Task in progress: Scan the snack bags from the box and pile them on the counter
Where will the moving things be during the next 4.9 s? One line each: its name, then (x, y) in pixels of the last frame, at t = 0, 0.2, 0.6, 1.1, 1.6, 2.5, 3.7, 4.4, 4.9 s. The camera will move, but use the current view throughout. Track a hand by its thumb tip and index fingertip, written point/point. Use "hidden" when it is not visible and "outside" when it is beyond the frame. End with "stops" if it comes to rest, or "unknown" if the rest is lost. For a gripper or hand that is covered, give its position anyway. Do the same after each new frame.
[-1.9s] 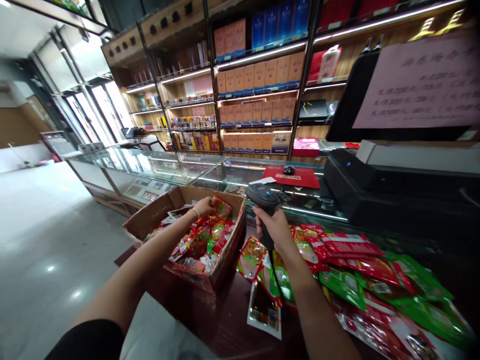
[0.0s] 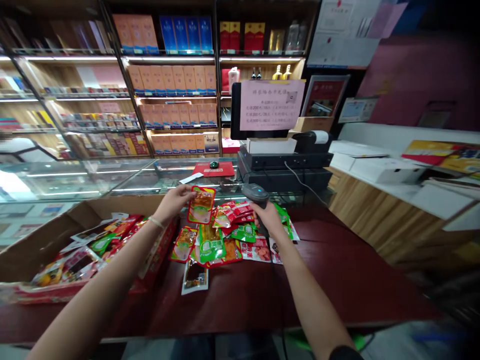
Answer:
black barcode scanner: (256, 194) (272, 199) (297, 203) (302, 203) (297, 205) (173, 200) (159, 201) (198, 200) (208, 209)
red-edged orange snack bag: (201, 205) (223, 211) (263, 221) (314, 246) stops
dark brown and white snack bag: hidden hidden hidden hidden (106, 46) hidden (97, 225) (158, 203) (171, 217)
right hand: (250, 204)/(256, 215) (266, 206)/(272, 216) (291, 210)/(296, 217) (295, 210)/(299, 217) (290, 212)/(294, 218) (164, 211)/(175, 216) (148, 210)/(159, 214) (190, 212)/(198, 206) (201, 221)/(210, 221)

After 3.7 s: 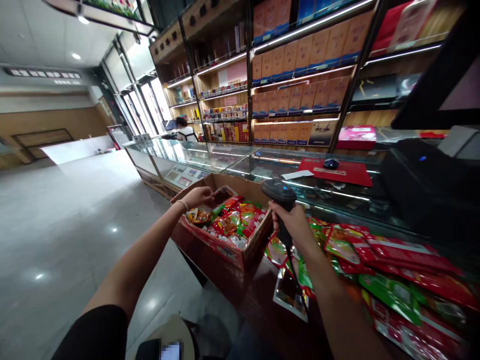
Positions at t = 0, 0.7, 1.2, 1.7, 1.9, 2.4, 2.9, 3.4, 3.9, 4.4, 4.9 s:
black barcode scanner: (280, 196) (338, 215) (361, 237) (406, 300) (405, 308) (375, 284) (300, 218) (292, 208) (303, 211) (291, 212) (306, 216)
dark brown and white snack bag: (221, 196) (275, 197) (291, 221) (292, 265) (288, 264) (287, 266) (286, 261) stops
long red snack bag: hidden hidden hidden hidden hidden hidden hidden hidden (249, 201) (247, 188) (249, 184)
left hand: (214, 200)/(211, 199) (265, 196)/(260, 199) (281, 214)/(282, 211) (278, 259)/(283, 248) (284, 269)/(286, 256) (296, 281)/(303, 267) (237, 206)/(240, 200) (253, 229)/(256, 219) (244, 206)/(240, 205) (247, 196)/(242, 196) (250, 194)/(245, 193)
right hand: (269, 202)/(275, 209) (325, 227)/(333, 221) (347, 252)/(355, 255) (387, 315)/(391, 315) (384, 320)/(391, 328) (354, 294)/(364, 313) (291, 229)/(302, 240) (284, 217)/(294, 224) (295, 221)/(304, 228) (286, 225)/(290, 221) (301, 231)/(303, 224)

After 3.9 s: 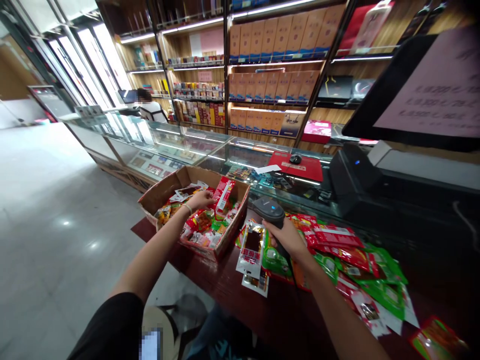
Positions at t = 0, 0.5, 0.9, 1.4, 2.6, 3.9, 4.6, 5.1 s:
black barcode scanner: (269, 211) (259, 213) (271, 216) (340, 249) (306, 237) (264, 206) (271, 208) (272, 209)
long red snack bag: (223, 196) (222, 184) (226, 181) (285, 208) (264, 239) (256, 241) stops
left hand: (218, 204)/(214, 203) (221, 195)/(217, 195) (224, 195)/(220, 192) (276, 222)/(274, 215) (268, 247)/(277, 238) (220, 217)/(225, 209) (224, 185)/(219, 186) (226, 187)/(220, 186)
right hand: (262, 221)/(269, 226) (255, 225)/(258, 220) (267, 230)/(268, 223) (331, 262)/(335, 252) (300, 250)/(302, 248) (260, 216)/(263, 217) (268, 217)/(270, 208) (269, 219)/(270, 210)

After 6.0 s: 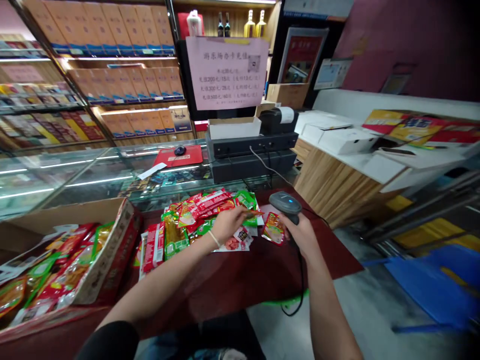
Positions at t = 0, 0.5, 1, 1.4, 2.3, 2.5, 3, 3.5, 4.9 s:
black barcode scanner: (286, 206) (292, 211) (238, 204) (148, 213) (133, 214) (133, 213) (138, 210) (137, 210) (180, 203)
red-edged orange snack bag: (251, 213) (269, 226) (264, 230) stops
green snack bag: hidden hidden hidden (70, 245) (106, 234) (106, 235) (85, 234) hidden (116, 220)
left hand: (245, 217)/(248, 214) (274, 250)/(275, 235) (190, 224)/(196, 215) (55, 252)/(65, 242) (104, 248)/(96, 252) (105, 247)/(92, 256) (71, 236)/(68, 237) unknown
right hand: (280, 215)/(283, 217) (287, 220)/(290, 223) (233, 217)/(240, 221) (142, 229)/(154, 229) (127, 226)/(142, 226) (127, 226)/(140, 226) (133, 223)/(145, 224) (131, 224)/(144, 224) (173, 216)/(184, 217)

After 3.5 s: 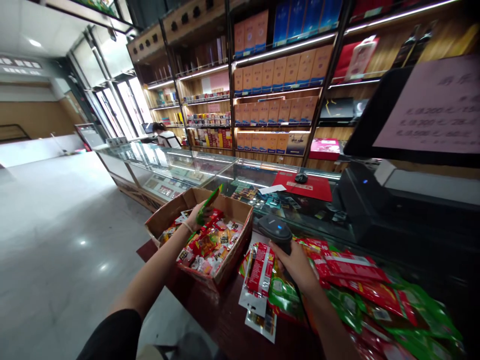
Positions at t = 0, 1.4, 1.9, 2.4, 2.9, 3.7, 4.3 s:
black barcode scanner: (275, 231) (343, 261) (359, 277) (342, 269) (275, 237) (252, 220) (262, 218)
green snack bag: hidden (256, 228) (275, 255) (278, 255) (271, 263) stops
long red snack bag: hidden hidden hidden hidden hidden (214, 216) (226, 201)
right hand: (269, 242)/(275, 247) (333, 274)/(338, 281) (349, 288)/(352, 294) (330, 281)/(338, 290) (268, 251)/(275, 255) (250, 230)/(252, 225) (259, 229)/(262, 222)

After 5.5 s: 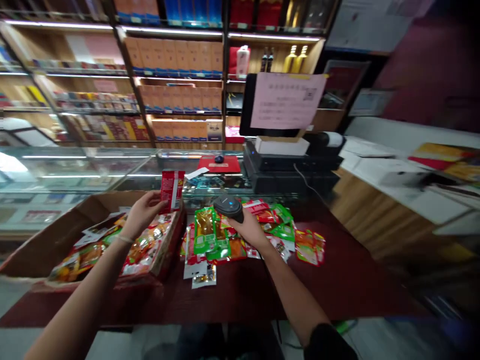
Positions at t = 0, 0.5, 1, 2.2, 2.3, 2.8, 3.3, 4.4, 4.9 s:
black barcode scanner: (229, 208) (329, 229) (376, 250) (244, 200) (227, 198) (202, 203) (205, 204) (240, 207) (251, 229)
long red snack bag: (172, 190) (284, 219) (317, 237) stops
small yellow and white snack packet: hidden hidden hidden hidden hidden hidden hidden (202, 203) (225, 220)
left hand: (172, 204)/(169, 198) (272, 223)/(275, 220) (314, 246)/(314, 244) (183, 201)/(186, 197) (166, 205)/(169, 201) (154, 238)/(164, 228) (155, 233)/(161, 227) (197, 210)/(196, 203) (223, 222)/(219, 214)
right hand: (229, 220)/(229, 211) (324, 239)/(323, 238) (368, 256)/(372, 264) (238, 212)/(243, 216) (222, 211)/(228, 214) (196, 215)/(205, 215) (199, 215)/(207, 217) (234, 218)/(239, 222) (251, 238)/(252, 227)

